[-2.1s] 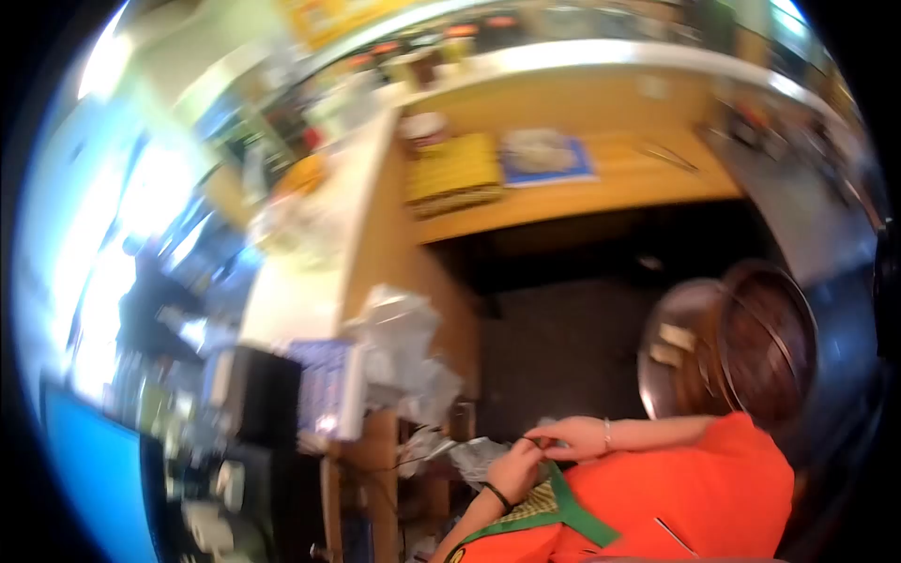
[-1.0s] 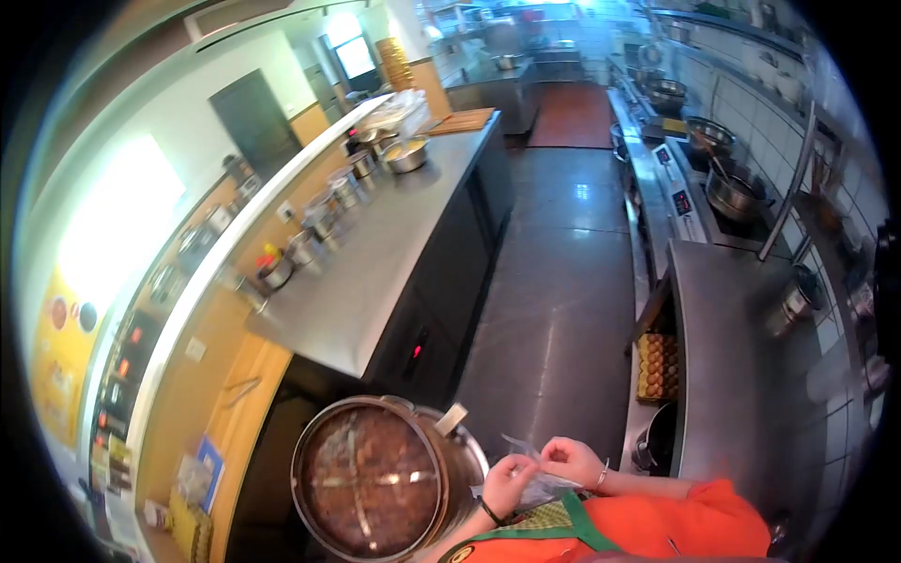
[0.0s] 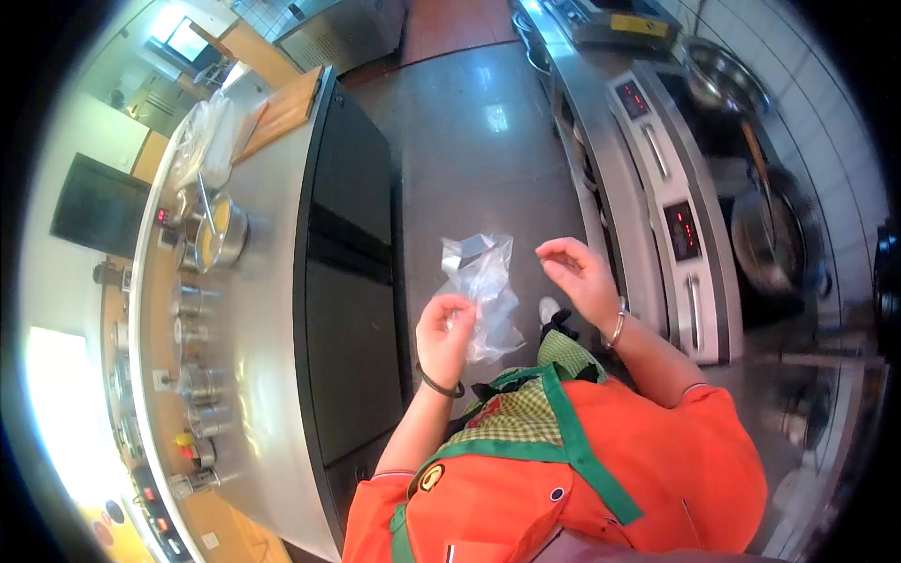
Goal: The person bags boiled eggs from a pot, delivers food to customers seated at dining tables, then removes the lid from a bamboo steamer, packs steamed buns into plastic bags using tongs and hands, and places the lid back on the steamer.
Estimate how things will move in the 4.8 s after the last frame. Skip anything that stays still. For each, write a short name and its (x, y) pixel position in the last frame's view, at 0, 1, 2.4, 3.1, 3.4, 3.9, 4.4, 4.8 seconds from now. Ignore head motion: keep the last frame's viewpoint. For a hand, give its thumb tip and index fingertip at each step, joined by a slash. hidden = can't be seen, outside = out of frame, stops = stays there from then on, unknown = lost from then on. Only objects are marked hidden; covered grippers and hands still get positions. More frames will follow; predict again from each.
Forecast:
clear plastic bag: (481, 293) (389, 17) (256, 47) (202, 108) (182, 131) (148, 195) (133, 250) (129, 262)
clear plastic bag: hidden hidden hidden hidden hidden hidden (148, 255) (139, 324)
clear plastic bag: hidden hidden hidden hidden hidden hidden (148, 253) (139, 322)
left hand: (471, 310)/(468, 306) (380, 12)/(386, 9) (248, 52)/(250, 53) (198, 111)/(199, 114) (178, 135)/(177, 137) (149, 196)/(149, 197) (134, 246)/(135, 246) (127, 262)/(129, 259)
right hand: (549, 266)/(542, 254) (409, 3)/(408, 3) (258, 41)/(257, 48) (199, 105)/(200, 111) (178, 132)/(182, 133) (156, 185)/(151, 190) (140, 246)/(139, 251) (133, 312)/(134, 314)

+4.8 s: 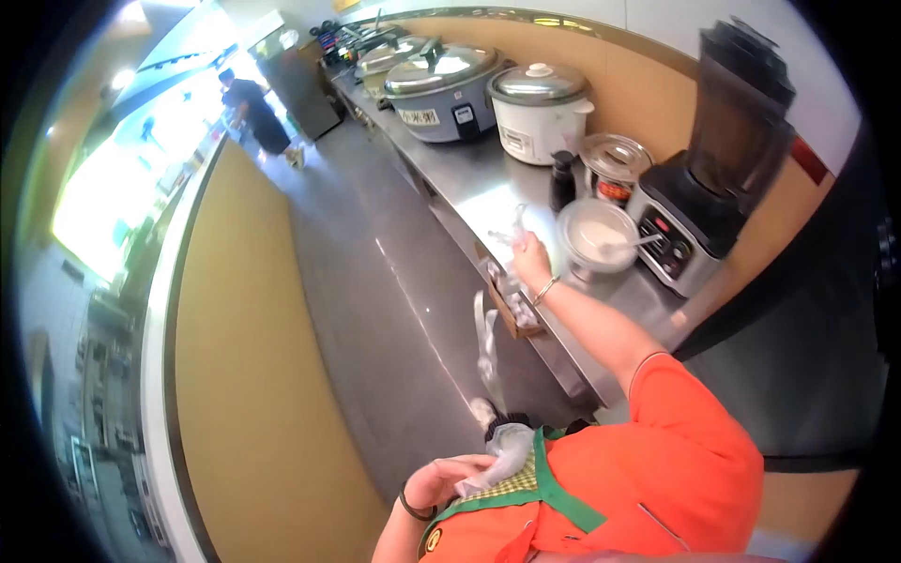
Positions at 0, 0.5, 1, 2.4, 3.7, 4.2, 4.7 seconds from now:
clear plastic bag: (501, 457) (381, 293) (347, 307) (324, 228) (369, 116) (354, 113) (354, 107)
clear plastic bag: (487, 352) (392, 237) hidden (426, 168) (477, 182) stops
clear plastic bag: (512, 232) (503, 164) (487, 180) stops
clear plastic bag: (515, 235) (498, 163) (485, 178) stops
small steel lid with white knob: (538, 82) (538, 82) (538, 82) (538, 82) (506, 42) (464, 41) (465, 43)
left hand: (446, 472)/(480, 479) (380, 299)/(384, 294) (345, 308)/(348, 306) (318, 233)/(319, 229) (368, 114)/(379, 113) (354, 110)/(364, 109) (352, 105)/(368, 103)
right hand: (517, 244)/(520, 239) (486, 158)/(505, 132) (426, 307)/(432, 299) (410, 162)/(409, 155) (474, 20)/(489, 18) (443, 23)/(454, 23) (447, 28)/(465, 23)

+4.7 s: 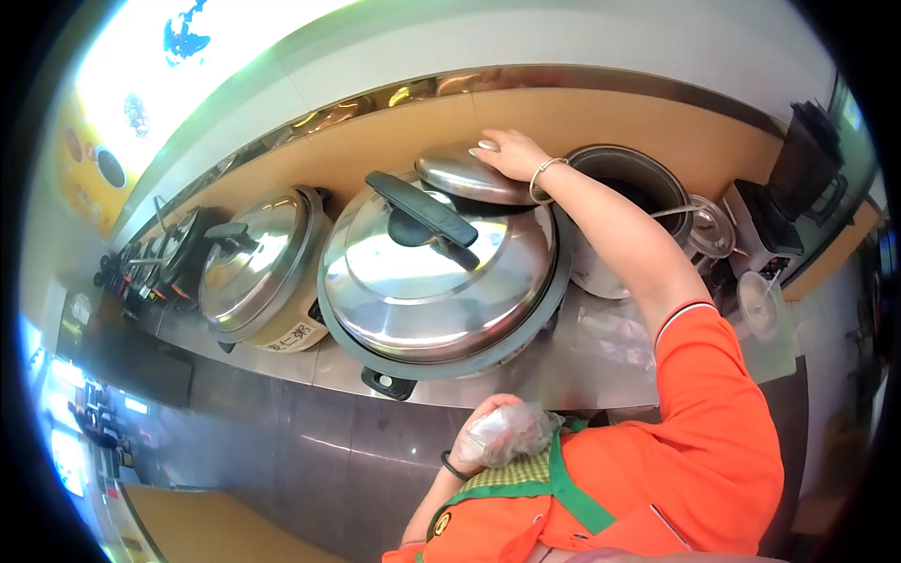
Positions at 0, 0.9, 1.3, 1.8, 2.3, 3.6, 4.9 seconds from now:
clear plastic bag: (510, 434) (605, 337) (611, 322) (620, 273) (619, 276) (619, 301) (552, 357)
slotted metal ladle: (673, 211) (675, 202) (660, 206) (698, 202) (663, 212) (678, 221) (671, 235)
brown boiled egg: hidden hidden (623, 210) (657, 201) (608, 276) (603, 314) (521, 375)
brown boiled egg: hidden hidden hidden hidden hidden (609, 288) (536, 367)
left hand: (514, 436)/(517, 401) (590, 329)/(597, 318) (592, 317)/(600, 304) (606, 263)/(615, 255) (587, 266)/(609, 266) (582, 302)/(596, 269) (510, 369)/(513, 361)
right hand: (478, 152)/(486, 132) (682, 197)/(683, 194) (655, 203)/(651, 205) (714, 210)/(707, 212) (659, 219)/(656, 217) (697, 254)/(691, 243) (648, 329)/(644, 309)

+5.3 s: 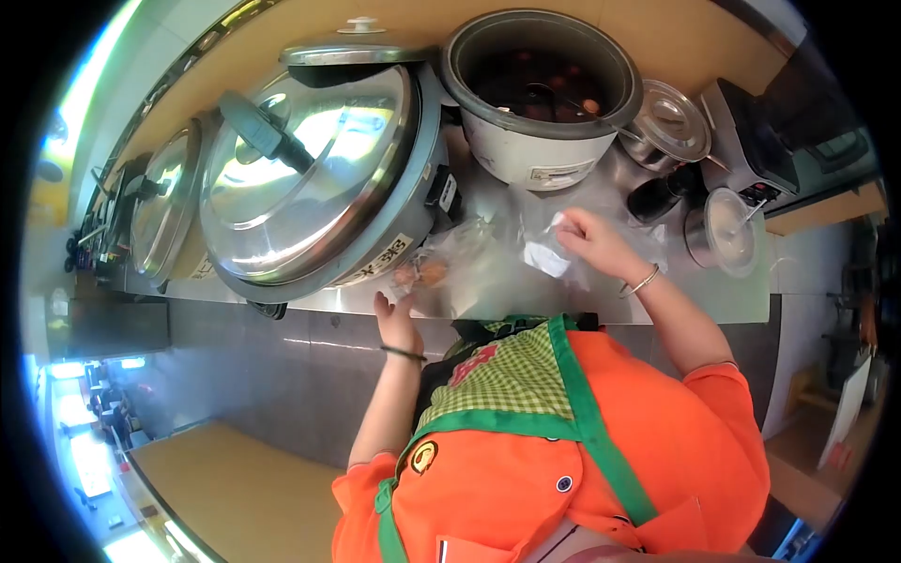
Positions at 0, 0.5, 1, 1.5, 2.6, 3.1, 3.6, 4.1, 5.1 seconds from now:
clear plastic bag: (543, 242) (505, 240) (494, 261) (492, 313) (499, 231) (543, 296) (507, 202) (500, 174) (506, 208)
slotted metal ladle: (580, 110) (580, 110) (580, 110) (580, 110) (580, 110) (569, 82) (602, 78) (636, 87) (562, 82)
brown boiled egg: hidden hidden hidden hidden hidden (526, 100) (528, 97) (522, 98) (496, 210)
left hand: (409, 297)/(376, 291) (491, 241)/(487, 239) (447, 238)/(457, 240) (481, 344)/(511, 303) (448, 241)/(473, 214) (523, 293)/(528, 291) (489, 230)/(500, 197) (489, 176)/(490, 155) (485, 205)/(489, 176)
right hand: (565, 242)/(563, 233) (545, 217)/(544, 202) (518, 233)/(526, 227) (498, 241)/(496, 243) (641, 147)/(638, 119) (584, 60)/(578, 73) (666, 51)/(646, 63) (752, 82)/(713, 86) (572, 95)/(571, 88)

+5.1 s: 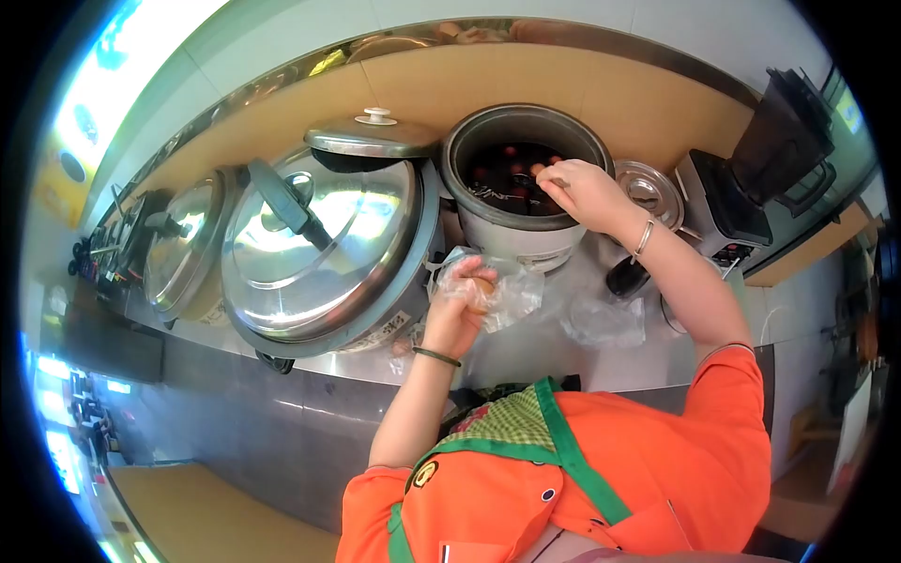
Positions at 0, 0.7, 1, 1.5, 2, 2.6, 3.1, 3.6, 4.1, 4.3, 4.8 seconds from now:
clear plastic bag: (490, 291) (490, 288) (486, 290) (465, 307) (479, 312) (482, 335) (466, 317) (469, 299) stops
clear plastic bag: (600, 318) (600, 318) (600, 318) (600, 318) (600, 318) (570, 309) (554, 304) (560, 318) (553, 297) (543, 288) (536, 284)
slotted metal ladle: (539, 180) (565, 183) (557, 252) (563, 185) (571, 211) stops
brown boiled egg: (481, 293) (481, 291) (479, 292) (458, 303) (470, 318) (486, 345) (473, 353) hidden hidden hidden hidden
brown boiled egg: hidden (508, 196) (478, 253) (473, 277) (490, 294) (499, 334) (476, 336) (471, 334) hidden hidden hidden
left hand: (472, 288)/(477, 264) (475, 283)/(472, 241) (473, 277)/(467, 237) (439, 304)/(463, 249) (459, 298)/(475, 272) (483, 334)/(491, 311) (463, 323)/(451, 296) (530, 316)/(533, 295) (523, 298)/(518, 297) (517, 291)/(506, 269) (519, 308)/(517, 288)
right hand: (547, 192)/(546, 186) (605, 169)/(596, 177) (623, 259)/(613, 244) (586, 225)/(578, 209) (534, 318)/(531, 292) (487, 309)/(482, 304) (559, 296)/(553, 282) (559, 283)/(565, 278) (570, 284)/(570, 279) (554, 296)/(553, 288) (561, 295)/(557, 280)

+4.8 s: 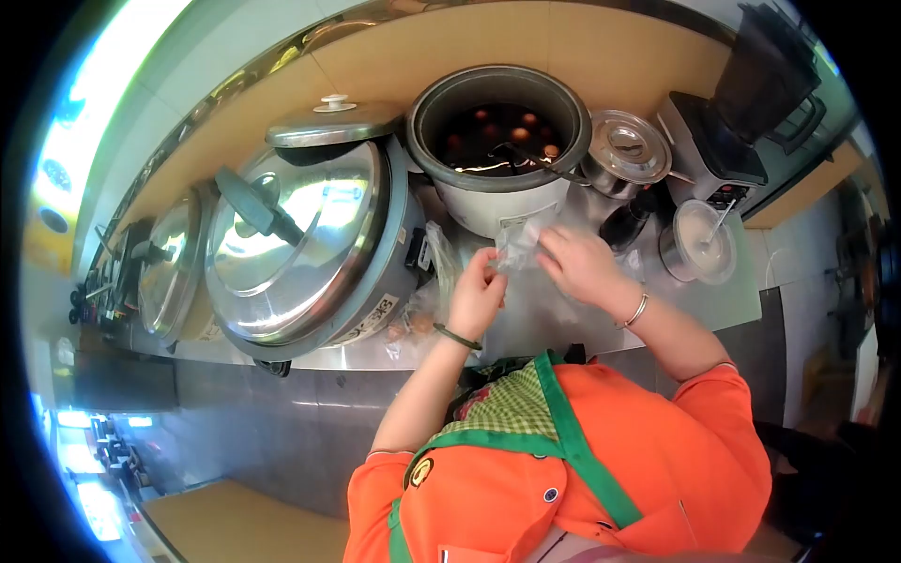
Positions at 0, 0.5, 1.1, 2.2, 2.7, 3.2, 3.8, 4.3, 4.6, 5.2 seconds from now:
clear plastic bag: (521, 248) (531, 258) (517, 262) (503, 271) (506, 248) (508, 275) (513, 255) (507, 254) (511, 254) (489, 273)
slotted metal ladle: (549, 169) (549, 169) (549, 169) (546, 126) (558, 123) (546, 259) (539, 139) (543, 120) (559, 126) (515, 261)
brown boiled egg: hidden hidden hidden (494, 164) (479, 170) (505, 289) (505, 273) (495, 274) (501, 275) (492, 286)
brown boiled egg: hidden hidden hidden hidden hidden hidden hidden (487, 154) (492, 156) (481, 271)
left hand: (507, 275)/(502, 254) (465, 253)/(471, 255) (519, 278)/(514, 271) (468, 251)/(467, 246) (466, 229)/(468, 231) (487, 235)/(488, 246) (481, 224)/(480, 234) (468, 225)/(470, 229) (473, 229)/(474, 231) (458, 241)/(460, 237)
right hand: (547, 256)/(541, 240) (585, 283)/(571, 270) (542, 282)/(523, 249) (579, 85)/(570, 100) (612, 78)/(594, 94) (585, 295)/(576, 287) (555, 153)/(551, 144) (578, 84)/(568, 96) (596, 94)/(584, 106) (544, 260)/(541, 253)

